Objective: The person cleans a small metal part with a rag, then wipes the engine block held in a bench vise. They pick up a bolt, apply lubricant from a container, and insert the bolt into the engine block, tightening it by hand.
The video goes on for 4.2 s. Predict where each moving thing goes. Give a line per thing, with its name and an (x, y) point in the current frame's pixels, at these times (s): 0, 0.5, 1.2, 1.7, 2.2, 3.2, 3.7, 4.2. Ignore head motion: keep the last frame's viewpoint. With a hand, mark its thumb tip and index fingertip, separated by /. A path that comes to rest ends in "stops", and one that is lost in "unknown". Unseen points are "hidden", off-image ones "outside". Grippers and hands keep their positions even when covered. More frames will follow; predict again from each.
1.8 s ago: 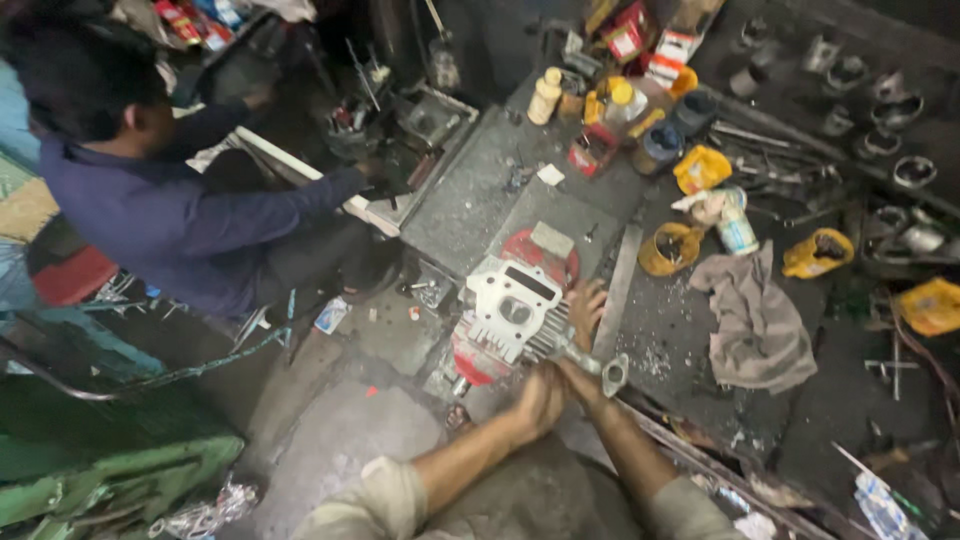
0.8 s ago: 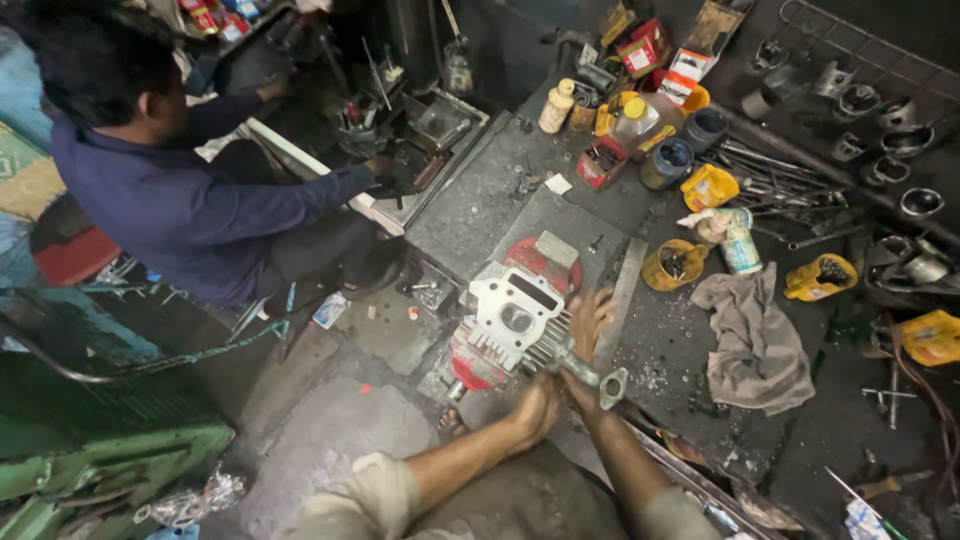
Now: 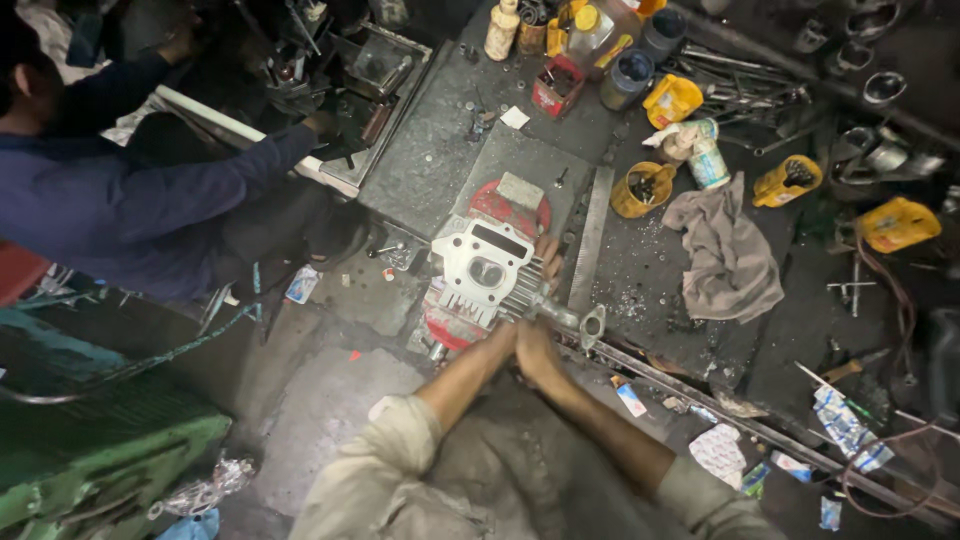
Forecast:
left hand: (523, 276)/(543, 259) (541, 263)/(555, 244) (534, 303)/(558, 291) (529, 301)/(547, 286) (526, 298)/(550, 283) (528, 311)/(545, 295) (536, 295)/(556, 278) (536, 305)/(556, 287)
right hand: (514, 323)/(525, 302) (523, 321)/(527, 308) (546, 279)/(566, 243) (550, 271)/(573, 240) (544, 276)/(563, 242) (544, 271)/(570, 235) stops

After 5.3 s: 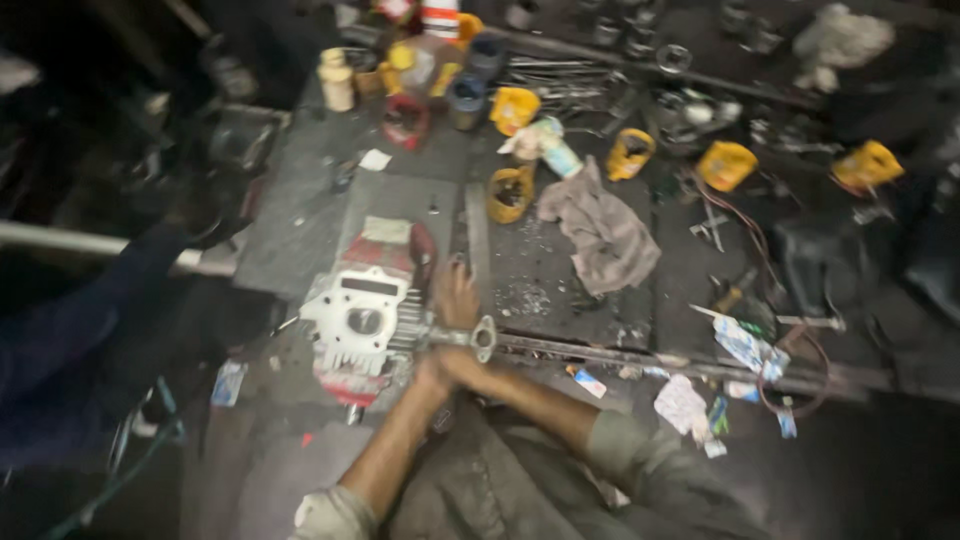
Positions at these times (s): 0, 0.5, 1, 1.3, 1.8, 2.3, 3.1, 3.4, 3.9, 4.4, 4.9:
left hand: (439, 304)/(452, 280) (421, 307)/(440, 280) (425, 310)/(443, 288) (431, 322)/(448, 301) (429, 319)/(449, 298) (430, 318)/(451, 297) (425, 288)/(450, 268) (425, 329)/(449, 316) (432, 306)/(447, 273) (428, 322)/(454, 305) (434, 331)/(459, 315)
right hand: (431, 332)/(432, 302) (421, 329)/(430, 299) (423, 338)/(429, 319) (430, 309)/(435, 284) (436, 305)/(448, 271) (430, 321)/(435, 292) (420, 365)/(424, 329) (429, 290)/(448, 257) (425, 299)/(437, 268) (430, 286)/(440, 256) (440, 281)/(448, 253)

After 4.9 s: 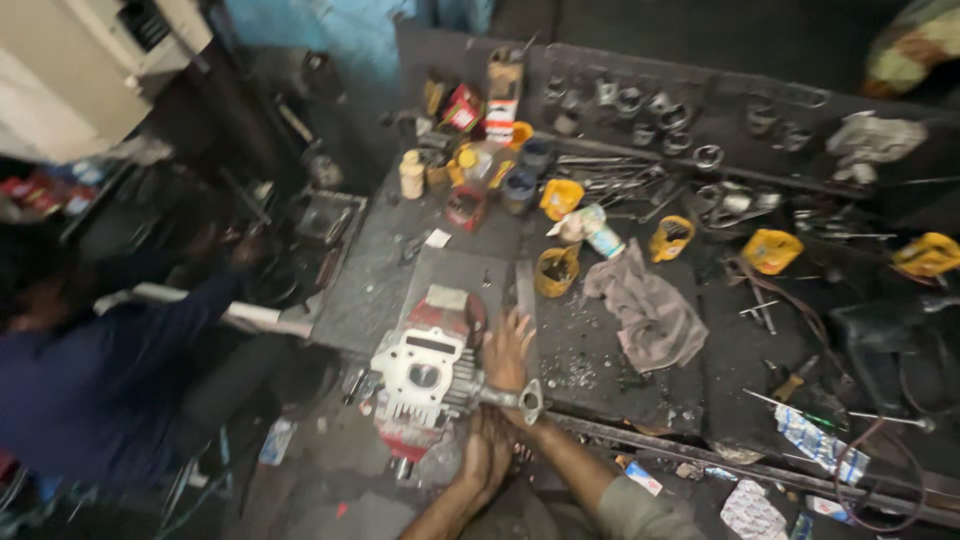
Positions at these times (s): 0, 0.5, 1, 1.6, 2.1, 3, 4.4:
left hand: (477, 402)/(503, 388) (483, 404)/(503, 387) (490, 401)/(506, 386) (488, 388)/(507, 374) (489, 386)/(508, 376) (491, 400)/(512, 385) (491, 365)/(504, 342)
right hand: (485, 352)/(495, 326) (491, 354)/(503, 322) (498, 359)/(494, 334) (498, 370)/(507, 340) (496, 370)/(504, 333) (486, 375)/(500, 336) (491, 409)/(491, 378)

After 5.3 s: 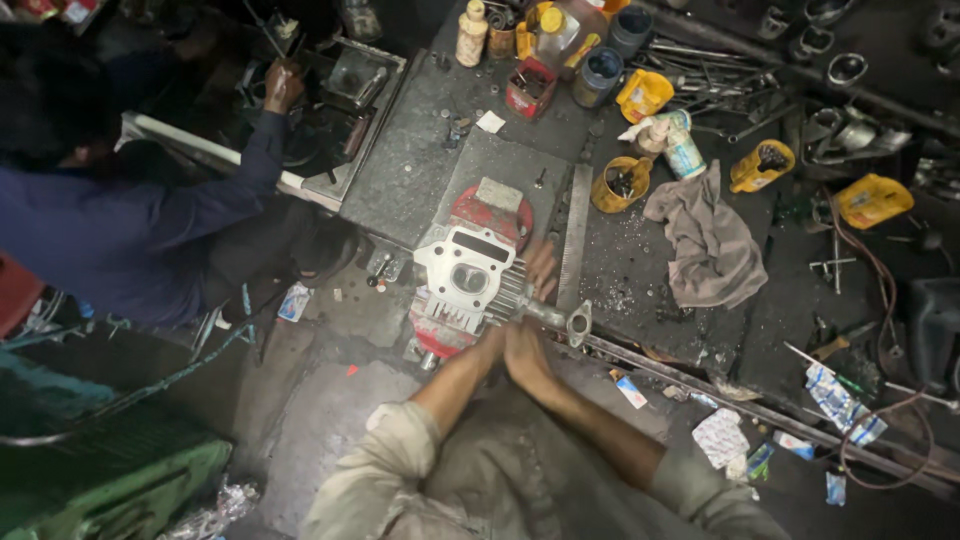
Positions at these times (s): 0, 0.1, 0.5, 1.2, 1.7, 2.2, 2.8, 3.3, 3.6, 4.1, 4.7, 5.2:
left hand: (528, 275)/(537, 247) (516, 279)/(537, 254) (524, 264)/(543, 242) (523, 289)/(541, 274) (523, 280)/(543, 263) (521, 285)/(544, 273) (517, 304)/(535, 288) (513, 317)/(531, 312) (511, 266)/(528, 244) (520, 262)/(541, 246) (523, 271)/(544, 271) (521, 277)/(542, 279)
right hand: (513, 308)/(526, 270) (519, 299)/(535, 263) (513, 314)/(524, 283) (509, 301)/(529, 267) (520, 285)/(538, 250) (520, 301)/(525, 275) (520, 276)/(542, 241) (526, 274)/(542, 241) (506, 322)/(509, 296) (506, 318)/(512, 294) (505, 334)/(509, 306) (509, 326)/(509, 308)

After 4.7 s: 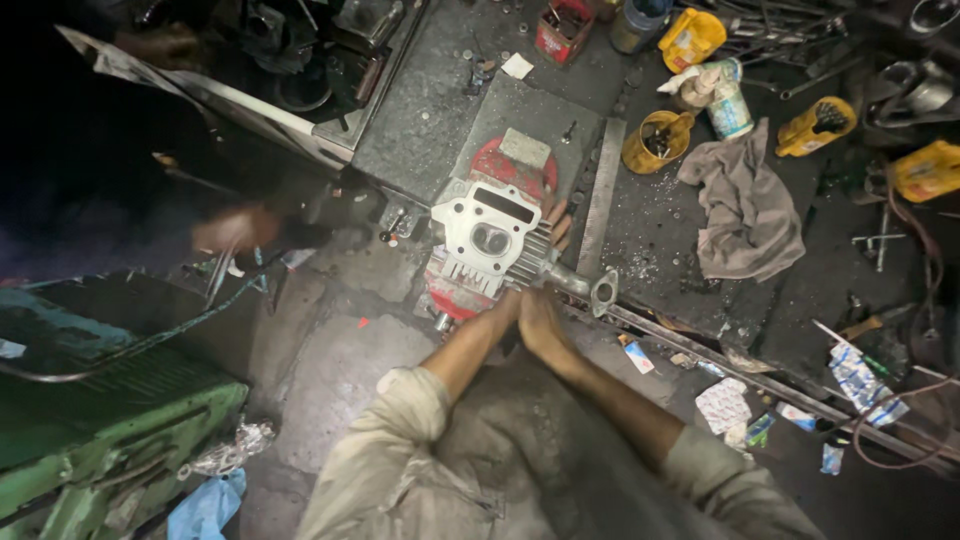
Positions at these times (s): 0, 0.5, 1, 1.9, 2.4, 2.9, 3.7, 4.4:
left hand: (540, 232)/(563, 233) (537, 238)/(559, 241) (531, 250)/(554, 251) (493, 234)/(516, 227) (488, 241)/(514, 231) (484, 253)/(511, 245) (518, 246)/(545, 231) (516, 272)/(539, 259)
right hand: (518, 296)/(524, 267) (522, 288)/(523, 269) (516, 289)/(521, 265) (498, 226)/(532, 191) (493, 226)/(529, 195) (498, 216)/(531, 189) (520, 268)/(534, 240) (542, 222)/(570, 194)

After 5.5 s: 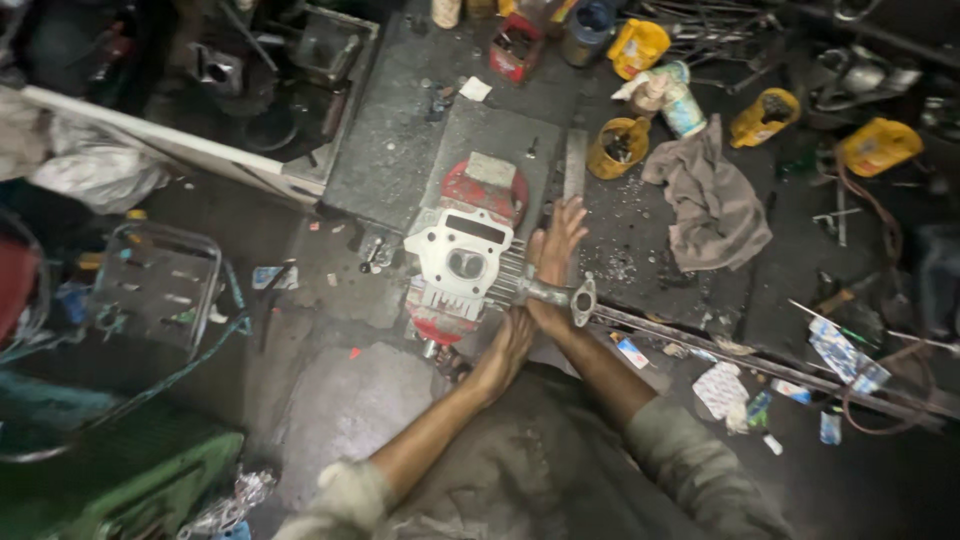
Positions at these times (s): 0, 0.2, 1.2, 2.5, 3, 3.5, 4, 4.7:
grey cloth rag: (711, 199) (711, 199) (711, 199) (711, 199) (802, 182) (709, 288) (654, 292) (686, 219)
thin metal engine valve: hidden hidden hidden hidden (331, 407) (596, 341) (645, 278) (654, 293)
left hand: (505, 318)/(524, 308) (507, 364)/(514, 347) (437, 344)/(452, 330) (284, 323)/(285, 288) (320, 419)/(321, 381) (566, 356)/(564, 322) (626, 305)/(618, 286) (646, 333)/(633, 314)
right hand: (537, 242)/(562, 210) (514, 300)/(523, 266) (594, 284)/(605, 266) (585, 241)/(585, 224) (852, 186)/(835, 172) (695, 251)/(658, 240) (657, 317)/(620, 299) (684, 219)/(640, 225)

